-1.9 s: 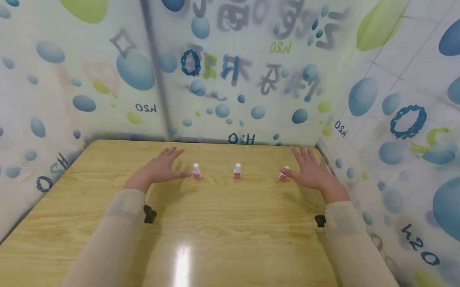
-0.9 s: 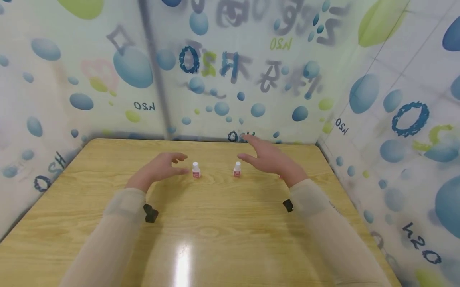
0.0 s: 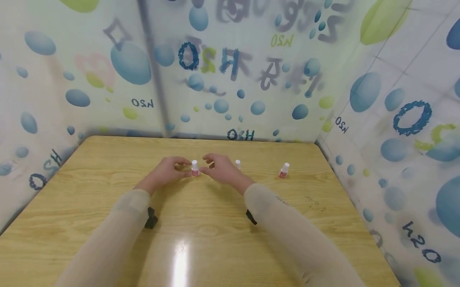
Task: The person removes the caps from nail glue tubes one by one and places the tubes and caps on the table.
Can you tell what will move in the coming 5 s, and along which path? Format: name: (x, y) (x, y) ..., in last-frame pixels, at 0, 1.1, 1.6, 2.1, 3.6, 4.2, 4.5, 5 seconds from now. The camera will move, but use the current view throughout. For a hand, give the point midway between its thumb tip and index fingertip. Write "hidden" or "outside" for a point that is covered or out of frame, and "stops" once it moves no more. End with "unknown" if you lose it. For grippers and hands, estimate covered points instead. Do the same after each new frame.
right hand: (197, 164) (192, 172) stops

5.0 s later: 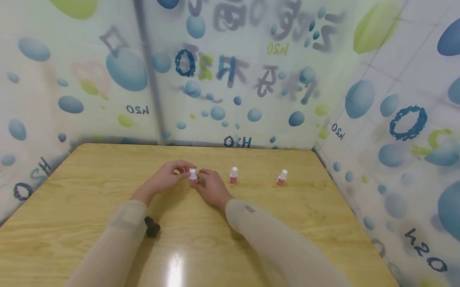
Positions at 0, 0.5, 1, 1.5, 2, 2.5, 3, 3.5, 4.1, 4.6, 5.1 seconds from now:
white nail glue cap: (193, 171) (193, 171) (192, 170) (191, 167) (187, 167) (182, 173) (184, 175) (181, 174) (181, 179) stops
left hand: (189, 171) (189, 171) (189, 170) (190, 166) (183, 166) (180, 175) (183, 176) (179, 176) (178, 181) stops

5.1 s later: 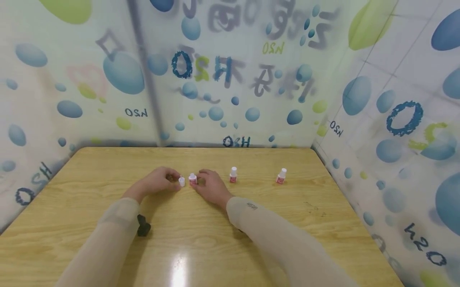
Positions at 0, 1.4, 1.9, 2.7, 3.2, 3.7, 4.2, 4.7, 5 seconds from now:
left hand: (177, 183) (220, 162) (229, 167) (233, 171) (233, 171) (231, 174) (233, 169) stops
right hand: (190, 181) (230, 162) (230, 174) stops

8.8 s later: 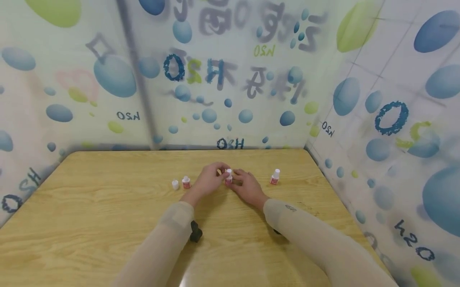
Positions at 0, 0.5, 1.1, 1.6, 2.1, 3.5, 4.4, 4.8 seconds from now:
white nail glue cap: (229, 171) (229, 171) (229, 171) (229, 171) (229, 171) (228, 169) (222, 171) (220, 176)

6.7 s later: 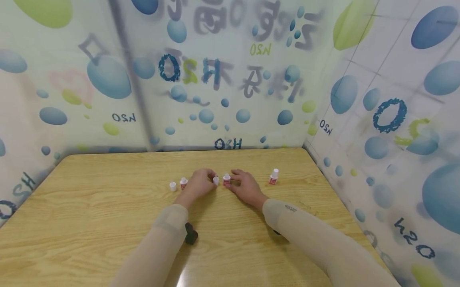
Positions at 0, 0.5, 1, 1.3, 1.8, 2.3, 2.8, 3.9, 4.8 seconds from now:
left hand: (212, 182) (212, 177) (217, 158) (229, 156) (251, 160) (272, 168) (274, 172) stops
right hand: (223, 181) (222, 181) (227, 166) (246, 151) (266, 160) (270, 176) stops

